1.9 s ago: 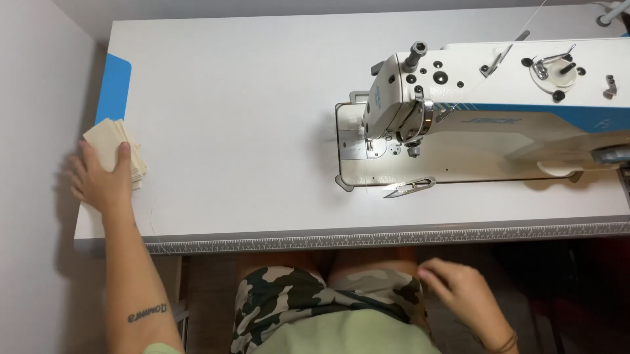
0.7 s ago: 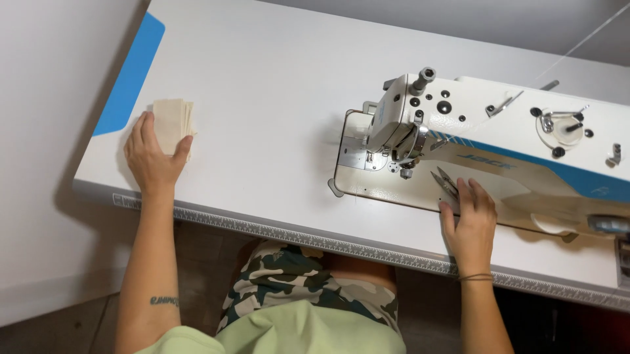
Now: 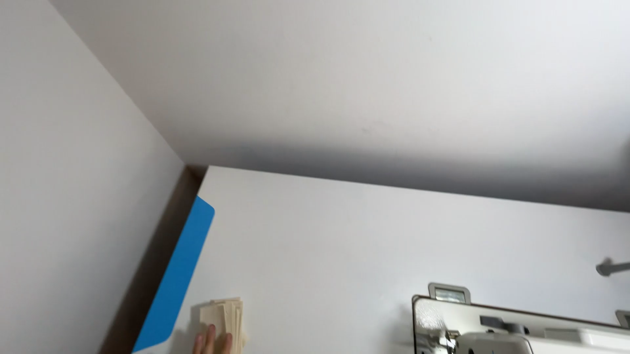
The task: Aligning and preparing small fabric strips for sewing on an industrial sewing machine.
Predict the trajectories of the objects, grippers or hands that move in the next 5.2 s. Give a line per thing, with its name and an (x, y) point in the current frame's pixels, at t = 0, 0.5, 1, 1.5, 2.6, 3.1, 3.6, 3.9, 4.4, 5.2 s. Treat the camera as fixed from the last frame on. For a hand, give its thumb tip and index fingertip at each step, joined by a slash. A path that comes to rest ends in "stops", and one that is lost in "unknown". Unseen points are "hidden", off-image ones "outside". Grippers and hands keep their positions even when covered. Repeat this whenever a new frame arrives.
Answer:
cream fabric strip: hidden hidden hidden hidden (216, 325) (231, 352) outside outside outside outside

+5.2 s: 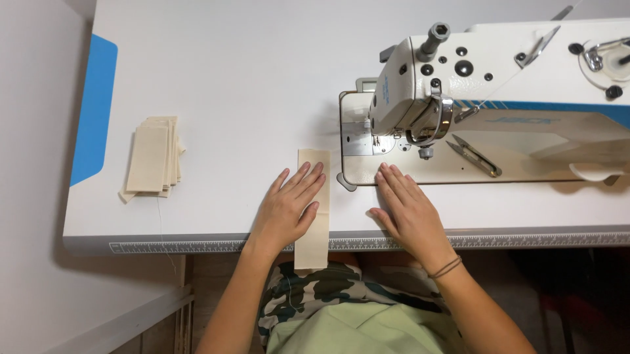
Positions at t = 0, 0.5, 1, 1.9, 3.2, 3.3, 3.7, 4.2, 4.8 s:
cream fabric strip: (313, 209) (338, 208) (345, 204) (364, 202) (364, 196) stops
left hand: (318, 203)/(327, 175) (345, 203)/(354, 173) (352, 201)/(358, 170) (373, 197)/(377, 159) (375, 190)/(379, 154) stops
right hand: (366, 209)/(375, 173) (367, 185)/(382, 155) (361, 181)/(373, 153) (374, 178)/(375, 156) (381, 167)/(398, 148) (381, 164)/(399, 151) (382, 163)/(398, 149) (386, 162)/(398, 139) (391, 166)/(399, 142)

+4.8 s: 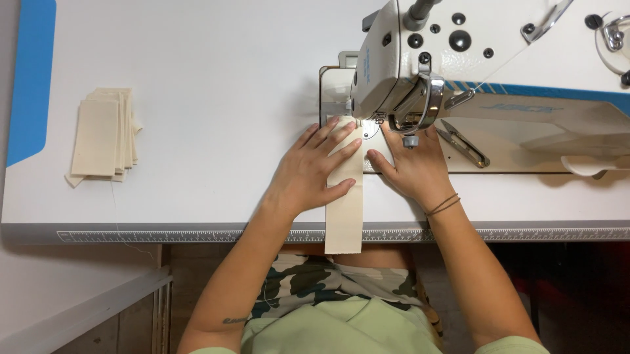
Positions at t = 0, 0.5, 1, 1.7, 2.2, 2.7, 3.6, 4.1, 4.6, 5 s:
cream fabric strip: (345, 185) (344, 184) (345, 185) (343, 183) (344, 182) (344, 187) (345, 187) (345, 177) (345, 168) (346, 162)
sewing machine reverse lever: (587, 165) (587, 165) (587, 165) (587, 165) (587, 165) (564, 172) (588, 166) stops
right hand: (376, 154)/(387, 128) (375, 155)/(387, 125) (375, 153)/(387, 123) (377, 153)/(388, 123) (557, 183)/(598, 171) (540, 181)/(560, 169) (483, 199)/(508, 183) (361, 229)/(354, 212) (357, 229)/(354, 205) (358, 223)/(354, 198)

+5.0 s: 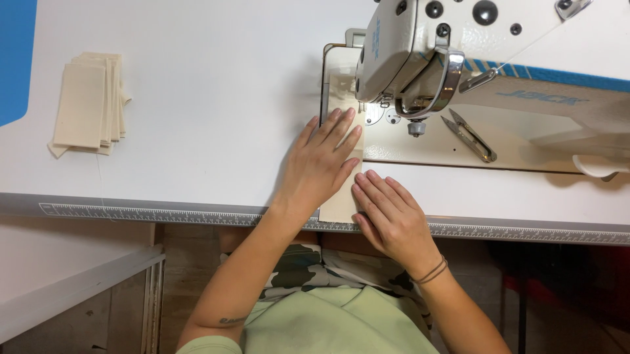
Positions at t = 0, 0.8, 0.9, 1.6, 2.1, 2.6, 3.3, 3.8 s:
cream fabric strip: (344, 148) (346, 133) (346, 131) (344, 118) (345, 107) (345, 96) (345, 84) (347, 74)
left hand: (358, 158)/(362, 127) (358, 161)/(358, 131) (357, 158)/(358, 128) (357, 145)/(356, 115) (353, 147)/(355, 118) (353, 137)/(355, 108) (355, 123)/(353, 96) (353, 115)/(352, 85)
right hand: (352, 213)/(350, 186) (355, 199)/(352, 170) (356, 198)/(352, 169) (355, 184)/(353, 155) (355, 175)/(353, 145) (357, 165)/(354, 134) (356, 162)/(351, 141) (356, 160)/(353, 130)

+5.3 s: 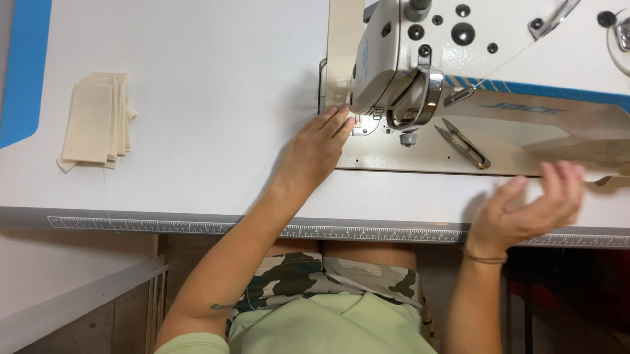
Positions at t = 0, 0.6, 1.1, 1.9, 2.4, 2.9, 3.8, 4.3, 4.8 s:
cream fabric strip: (342, 64) (338, 48) stops
cream fabric strip: hidden hidden hidden (86, 109) (93, 116) (357, 219) (341, 187) stops
sewing machine reverse lever: (591, 170) (573, 172) (587, 172) stops
left hand: (331, 140)/(349, 120) (331, 130)/(346, 111) (333, 135)/(347, 113) (118, 117)/(73, 114) (63, 118)/(54, 103) (362, 260)/(368, 233) (349, 170)/(356, 143) (351, 161)/(354, 132) (351, 163)/(353, 132)
right hand: (527, 177)/(549, 163) (553, 181)/(556, 174) (535, 180)/(591, 170) (532, 180)/(586, 177) (535, 193)/(572, 180) (362, 268)/(343, 224) (350, 175)/(351, 148) (349, 168)/(349, 139) (349, 169)/(351, 141)

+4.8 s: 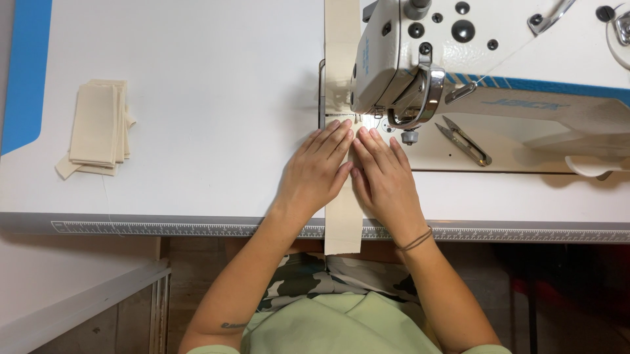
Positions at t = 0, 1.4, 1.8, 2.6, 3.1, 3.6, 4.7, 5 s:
cream fabric strip: (344, 185) (345, 180) (345, 178) (344, 182) (344, 184) (343, 184) (344, 170) (345, 162)
sewing machine reverse lever: (590, 165) (590, 165) (570, 165) (568, 166) (569, 166) (594, 167) stops
left hand: (353, 161)/(354, 131) (354, 155)/(357, 125) (350, 152)/(353, 126) (347, 156)/(353, 131) (347, 159)/(352, 134) (350, 159)/(356, 130) (354, 167)/(359, 144) (351, 162)/(357, 140)
right hand: (351, 167)/(352, 139) (390, 163)/(396, 139) (520, 172)/(559, 158) (512, 173)/(554, 159) (511, 173)/(553, 158) (391, 218)/(395, 200) (349, 223)/(348, 201) (347, 220)/(347, 194)

